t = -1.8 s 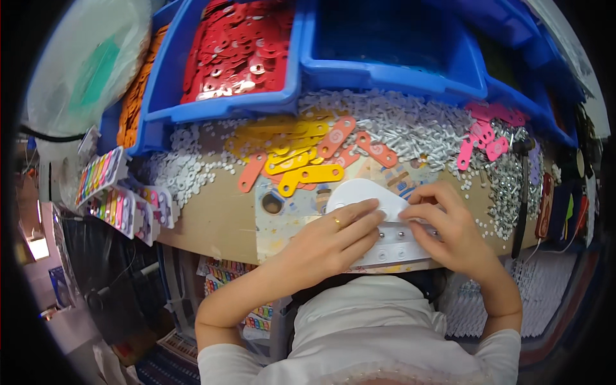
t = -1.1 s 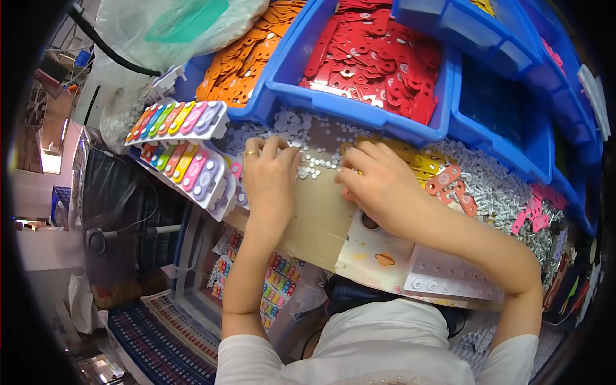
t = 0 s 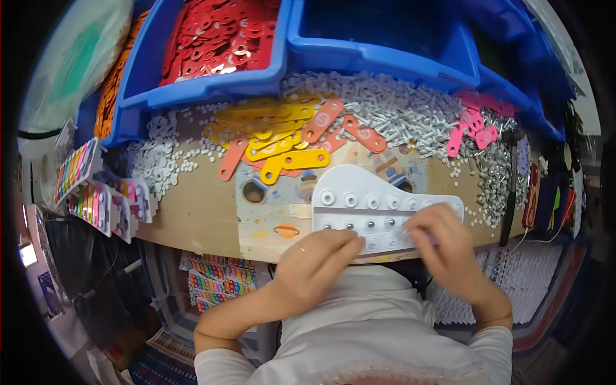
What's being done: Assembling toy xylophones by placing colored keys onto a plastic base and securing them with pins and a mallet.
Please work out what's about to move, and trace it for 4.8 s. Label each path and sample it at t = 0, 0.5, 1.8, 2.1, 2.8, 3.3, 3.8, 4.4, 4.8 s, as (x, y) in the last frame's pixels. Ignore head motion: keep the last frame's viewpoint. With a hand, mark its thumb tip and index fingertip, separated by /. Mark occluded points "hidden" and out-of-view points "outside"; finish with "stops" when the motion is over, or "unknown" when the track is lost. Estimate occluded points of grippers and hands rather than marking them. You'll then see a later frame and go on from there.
left hand: (340, 257)/(352, 236) (352, 266)/(371, 252) (347, 262)/(364, 244) (173, 150)/(169, 145) (200, 201)/(197, 193) (221, 203)/(220, 199) (390, 221)/(406, 202) (383, 232)/(409, 211) (378, 236)/(402, 217)
right hand: (420, 225)/(418, 219) (392, 251)/(394, 244) (406, 249)/(410, 243) (338, 227)/(330, 218) (183, 152)/(176, 149) (405, 156)/(401, 145) (423, 208)/(423, 201) (426, 218)/(428, 206) (433, 219)/(435, 207)

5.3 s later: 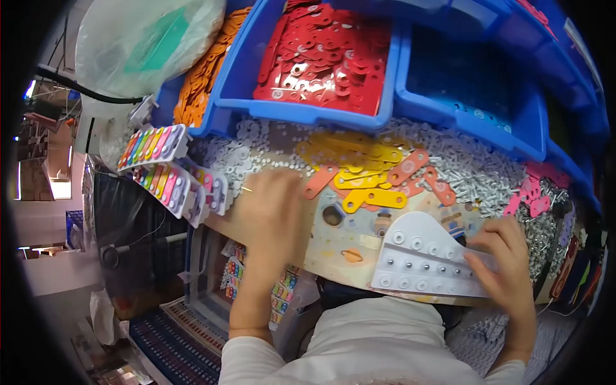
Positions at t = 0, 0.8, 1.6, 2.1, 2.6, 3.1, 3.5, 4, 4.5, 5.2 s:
salmon key: (321, 181) (321, 181) (321, 181) (321, 181) (321, 181) (321, 181) (320, 184) (319, 187) (318, 190) (343, 195)
left hand: (304, 199)/(304, 180) (260, 216)/(254, 209) (434, 298)/(450, 287) (424, 296)/(442, 289) (419, 296)/(435, 281) (258, 148)/(244, 139) (259, 145)/(248, 128) (260, 154)/(253, 133) (277, 175)/(277, 154) (274, 178)/(273, 167)
right hand: (468, 259)/(474, 244) (267, 191)/(261, 183) (464, 290)/(464, 284) (458, 295)/(462, 286) (463, 292)/(471, 289) (388, 251)/(369, 231) (282, 164)/(266, 144) (302, 171)/(278, 154) (318, 191)/(302, 172) (334, 182)/(329, 172)

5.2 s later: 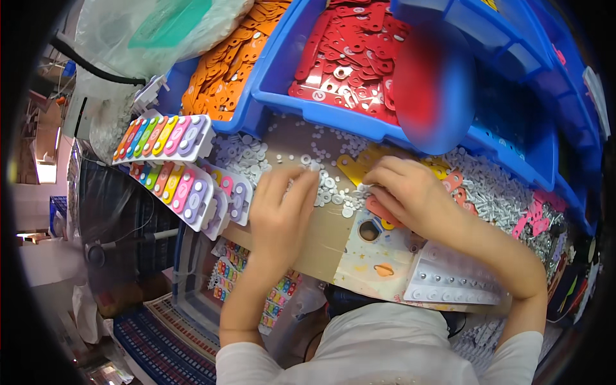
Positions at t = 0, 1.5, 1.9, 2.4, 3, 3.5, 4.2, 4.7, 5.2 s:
left hand: (311, 185)/(314, 174) (431, 280)/(439, 274) (480, 283)/(493, 278) (462, 291)/(487, 280) (445, 305)/(465, 289) (351, 224)/(358, 211) (463, 302)/(480, 292) (458, 307)/(477, 301) (458, 304)/(475, 298)
right hand: (374, 195)/(371, 186) (506, 279)/(509, 272) (499, 280)/(500, 276) (492, 285)/(499, 277) (508, 275)/(513, 267) (374, 240)/(370, 226) (498, 300)/(498, 294) (484, 303)/(488, 297) (477, 300)/(489, 292)

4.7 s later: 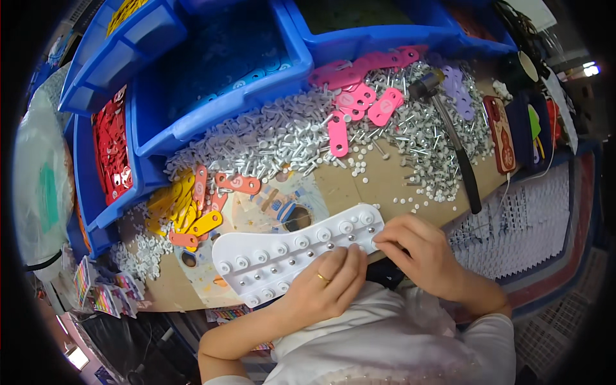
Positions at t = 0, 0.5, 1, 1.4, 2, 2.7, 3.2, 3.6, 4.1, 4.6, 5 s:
white plastic xylophone base: (294, 255) (294, 255) (294, 246) (292, 241) (298, 240) stops
orange key number 1: hidden hidden hidden hidden hidden hidden (95, 212) (216, 255) (248, 265) (250, 260) (230, 268)
red key number 2: hidden hidden hidden hidden hidden hidden (125, 184) (265, 265) (264, 261) (268, 257) (249, 262)
left hand: (344, 270)/(361, 253) (343, 266)/(358, 250) (348, 270)/(364, 249) (280, 260)/(245, 220) (86, 213)/(86, 215) (105, 222)/(101, 230) (86, 251)/(80, 234) (204, 280)/(192, 262) (256, 290)/(243, 287) (271, 293)/(258, 285) (191, 107)/(196, 98)
right hand: (382, 246)/(382, 237) (382, 241)/(383, 228) (377, 262)/(376, 245) (363, 246)/(368, 188) (224, 226)/(186, 227) (132, 135)/(131, 132) (146, 171)/(139, 159) (262, 245)/(259, 233) (276, 256)/(255, 237) (292, 271)/(254, 238) (286, 77)/(273, 56)

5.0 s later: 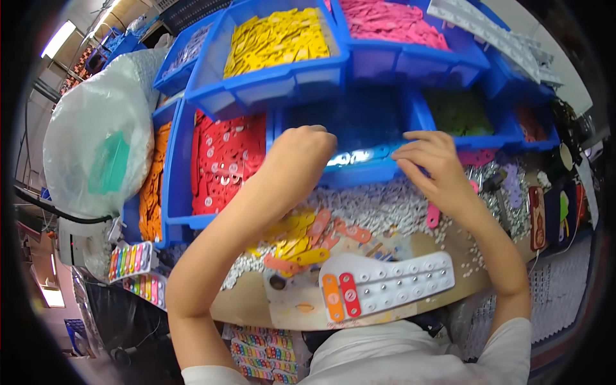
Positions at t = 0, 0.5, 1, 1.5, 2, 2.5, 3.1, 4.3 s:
blue key number 3: hidden hidden (346, 199) (349, 280) (369, 291) stops
green key number 4: hidden hidden (466, 136) (406, 266) (386, 288) (385, 288) stops
salmon key number 5: hidden hidden hidden hidden hidden hidden (357, 234) (280, 277)
left hand: (324, 156)/(329, 150) (334, 143)/(344, 136) (330, 204)/(335, 186) (340, 308)/(349, 296) (365, 316)/(373, 309) (362, 318)/(372, 311) (342, 246)/(349, 236) (283, 297)/(281, 285)
right hand: (410, 160)/(405, 141) (444, 129)/(445, 117) (474, 155)/(468, 148) (418, 285)/(411, 265) (402, 311)/(392, 301) (398, 313)/(393, 303) (431, 229)/(432, 208) (319, 269)/(317, 264)

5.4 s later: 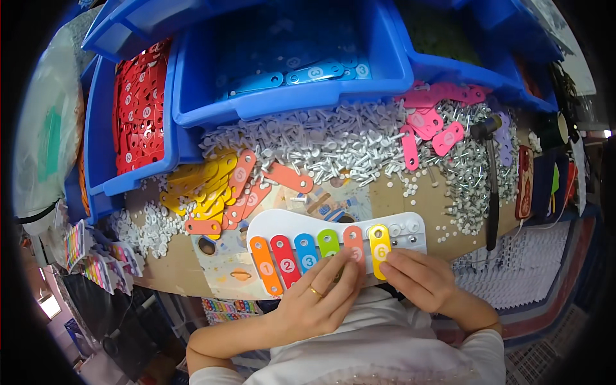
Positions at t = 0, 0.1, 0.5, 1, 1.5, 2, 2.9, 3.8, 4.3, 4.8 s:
pink key number 7: (410, 151) (410, 151) (410, 151) (428, 154) (397, 154) (395, 235) (393, 242) stops
left hand: (343, 285)/(356, 269) (344, 286)/(356, 269) (345, 282)/(358, 266) (369, 213)/(384, 192) (371, 171)/(394, 156) (369, 269)/(385, 252) (377, 283)/(394, 265) (365, 248)/(383, 223) (352, 187)/(357, 176) (258, 249)/(256, 234)
right hand: (392, 273)/(384, 266) (389, 273)/(380, 265) (387, 271)/(383, 262) (426, 166)/(430, 161) (501, 157)/(504, 151) (506, 183)/(508, 177) (426, 263)/(429, 249) (428, 224)/(419, 208) (399, 177)/(398, 164) (310, 251)/(303, 242)

